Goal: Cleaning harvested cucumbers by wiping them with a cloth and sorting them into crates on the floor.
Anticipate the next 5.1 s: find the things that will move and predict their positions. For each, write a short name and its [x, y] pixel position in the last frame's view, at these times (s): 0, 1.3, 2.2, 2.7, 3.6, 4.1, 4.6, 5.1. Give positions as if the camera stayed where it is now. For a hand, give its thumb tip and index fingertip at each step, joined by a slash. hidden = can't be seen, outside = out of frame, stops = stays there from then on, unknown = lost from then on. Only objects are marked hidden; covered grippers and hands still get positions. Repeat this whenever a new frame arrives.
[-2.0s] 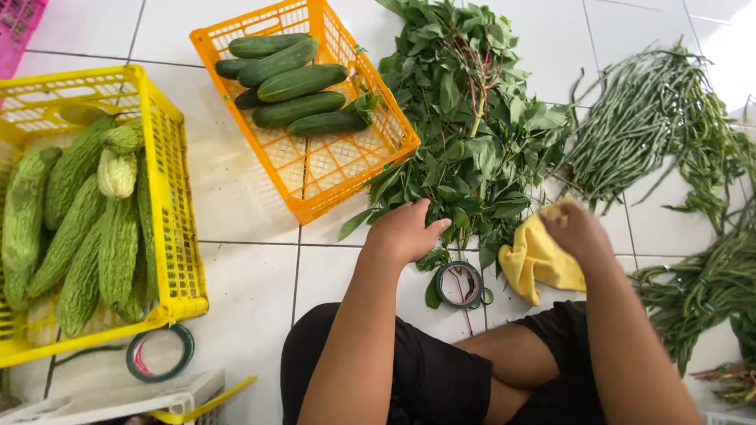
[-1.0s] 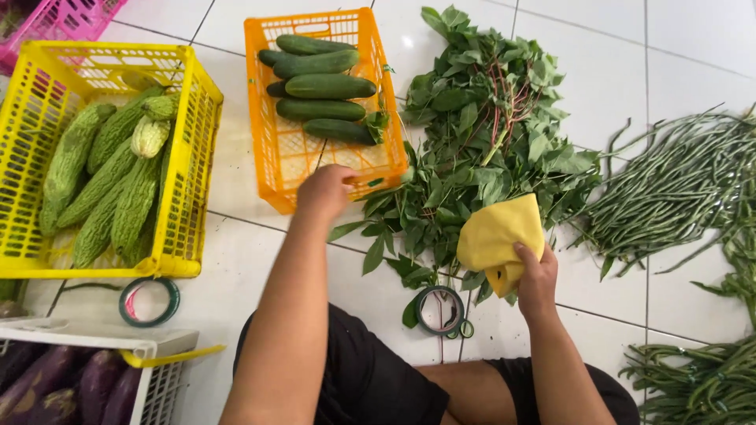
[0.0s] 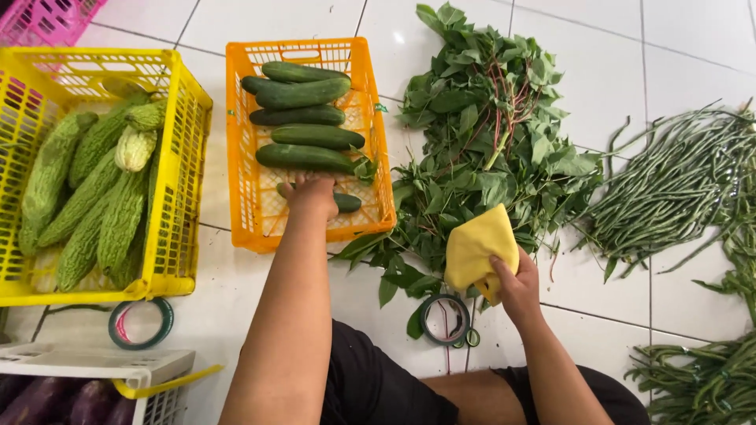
yellow cloth: [481, 250] [485, 273] [328, 197] [369, 204] [546, 289] [514, 294] [493, 270] [542, 289]
dark green cucumber: [319, 197] [473, 339] [295, 234] [338, 237] [525, 370] [532, 387] [523, 354] [529, 299]
small green leaf sprig: [365, 170] [365, 170] [393, 142] hidden hidden hidden hidden hidden
left hand: [322, 209]/[329, 185] [487, 262]/[480, 266] [302, 184]/[302, 185] [359, 193]/[344, 187] [515, 334]/[501, 314] [490, 310]/[516, 350] [528, 332]/[498, 320] [517, 312]/[498, 271]
right hand: [491, 258]/[492, 256] [517, 342]/[478, 285] [449, 138]/[448, 140] [483, 214]/[484, 198] [553, 301]/[542, 290] [550, 301]/[535, 276] [505, 292]/[509, 270] [574, 285]/[550, 278]

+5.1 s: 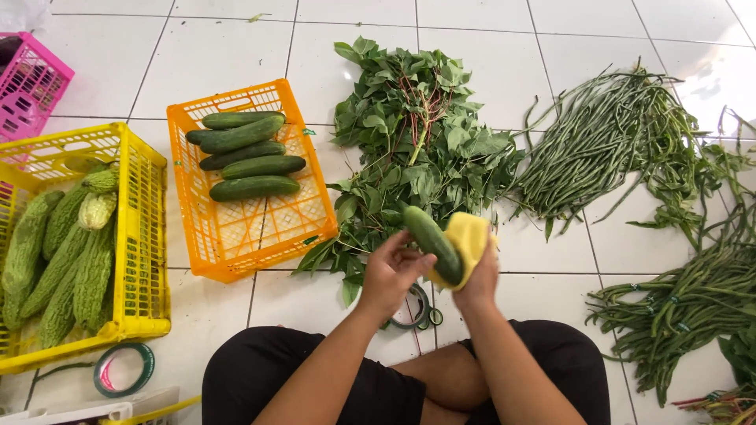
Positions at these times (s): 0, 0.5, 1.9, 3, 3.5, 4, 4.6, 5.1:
yellow cloth: [467, 242] [465, 232] [459, 266] [454, 260] [354, 199] [329, 205] [336, 209] [411, 223]
dark green cucumber: [432, 243] [433, 253] [438, 284] [432, 284] [345, 230] [337, 244] [345, 251] [395, 247]
left hand: [435, 261]/[420, 234] [432, 253]/[430, 236] [460, 291]/[432, 282] [450, 301]/[433, 285] [378, 217]/[359, 214] [345, 210]/[344, 219] [350, 212]/[349, 221] [432, 269]/[399, 238]
right hand: [490, 231]/[472, 231] [471, 257]/[444, 246] [471, 228]/[474, 248] [486, 234]/[465, 244] [404, 278]/[402, 266] [373, 344]/[371, 339] [449, 268]/[448, 265] [443, 234]/[433, 213]

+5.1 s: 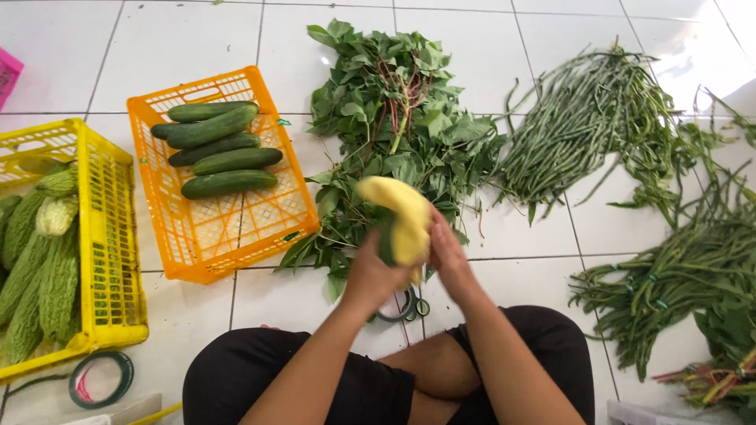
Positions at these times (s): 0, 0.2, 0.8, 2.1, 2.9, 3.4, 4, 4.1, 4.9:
yellow cloth: [402, 215] [433, 228] [438, 241] [412, 281] [491, 306] [512, 299] [478, 358] [480, 372] [454, 318]
dark green cucumber: [387, 240] [413, 259] [410, 263] [393, 256] [454, 348] [491, 339] [447, 338] [435, 355] [424, 318]
orange plastic crate: [222, 172] [222, 172] [222, 172] [262, 145] [248, 143] stops
left hand: [426, 260]/[391, 230] [438, 289]/[416, 245] [408, 292]/[405, 251] [237, 221]/[232, 216] [486, 404]/[462, 343] [522, 391]/[477, 338] [470, 364]/[447, 340] [479, 373]/[451, 346] [431, 371]/[418, 325]
right hand: [435, 224]/[424, 203] [448, 230]/[444, 220] [455, 210]/[440, 223] [429, 231]/[416, 239] [506, 289]/[492, 282] [535, 274]/[505, 268] [508, 308]/[481, 308] [496, 321]/[474, 330] [462, 330]/[453, 311]

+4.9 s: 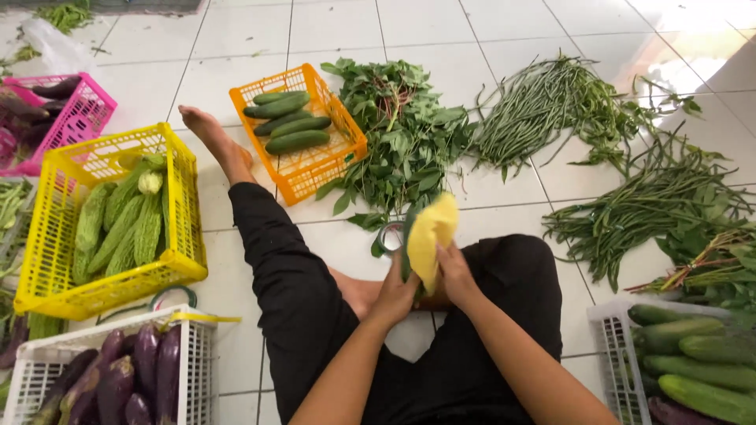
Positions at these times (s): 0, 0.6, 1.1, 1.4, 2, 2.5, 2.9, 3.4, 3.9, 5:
yellow cloth: [432, 236] [423, 244] [451, 265] [407, 247] [430, 244] [442, 246] [394, 251] [406, 256] [434, 249] [415, 315]
dark green cucumber: [411, 236] [410, 277] [430, 295] [407, 301] [421, 290] [429, 293] [398, 292] [395, 296] [425, 289] [383, 259]
left hand: [418, 272]/[408, 246] [426, 283]/[406, 262] [425, 283]/[431, 304] [394, 268]/[412, 279] [409, 282]/[425, 280] [417, 284]/[430, 281] [383, 268]/[390, 265] [379, 268]/[390, 267] [412, 281]/[428, 282] [401, 266]/[395, 259]
right hand: [438, 241]/[432, 235] [426, 242]/[436, 232] [475, 233]/[458, 252] [410, 265]/[418, 241] [437, 246]/[443, 220] [457, 241]/[452, 222] [395, 276]/[398, 240] [387, 288]/[395, 249] [447, 245]/[433, 238] [412, 270]/[408, 287]

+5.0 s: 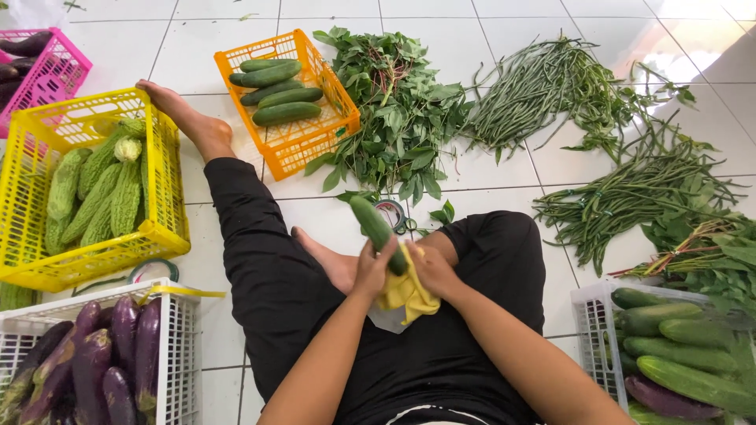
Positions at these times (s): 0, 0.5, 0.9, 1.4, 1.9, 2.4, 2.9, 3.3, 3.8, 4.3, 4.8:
yellow cloth: [409, 289] [422, 218] [415, 221] [448, 225] [383, 223] [405, 216] [442, 232] [395, 207] [427, 244] [421, 282] [424, 205]
dark green cucumber: [378, 234] [406, 232] [407, 270] [430, 271] [412, 269] [395, 268] [425, 273] [393, 263] [405, 236] [390, 233] [405, 268]
left hand: [396, 241]/[389, 234] [414, 255]/[413, 248] [390, 247]/[411, 260] [423, 265]/[429, 256] [377, 233]/[381, 244] [388, 243]/[391, 249] [412, 251]/[429, 276] [378, 229]/[398, 244] [396, 235]/[395, 237] [390, 231]/[396, 226] [382, 237]/[418, 260]
right hand: [407, 245]/[402, 262] [414, 240]/[425, 203] [410, 241]/[429, 204] [453, 218]/[463, 190] [390, 253]/[383, 222] [395, 246]/[400, 211] [447, 220]/[453, 190] [395, 237]/[400, 200] [438, 209]/[441, 225] [419, 231]/[426, 254] [410, 263]/[400, 230]

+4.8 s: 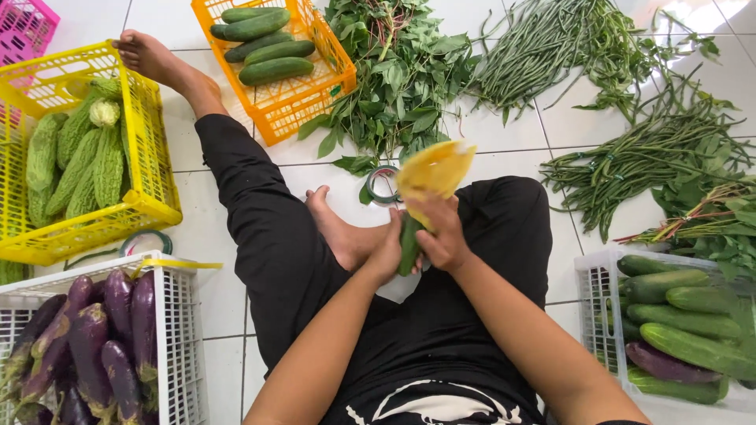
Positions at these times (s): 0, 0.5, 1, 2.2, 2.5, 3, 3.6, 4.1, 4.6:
yellow cloth: [432, 175] [415, 190] [421, 205] [425, 233] [412, 267] [414, 239] [411, 194] [406, 206] [419, 263]
dark green cucumber: [410, 241] [409, 226] [419, 231] [403, 233] [400, 211] [374, 208] [408, 242] [398, 244] [414, 217]
left hand: [386, 209]/[423, 232] [426, 233]/[412, 214] [433, 240]/[423, 229] [367, 197]/[397, 212] [404, 216]/[399, 204] [379, 191]/[375, 192] [394, 213]/[419, 219] [381, 220]/[402, 234] [429, 238]/[423, 229]
right hand: [417, 237]/[406, 202] [428, 196]/[442, 173] [445, 193]/[426, 194] [431, 196]/[428, 208] [426, 203]/[422, 221] [448, 187]/[434, 195] [418, 204]/[409, 204] [399, 219]/[395, 204] [431, 201]/[428, 224]

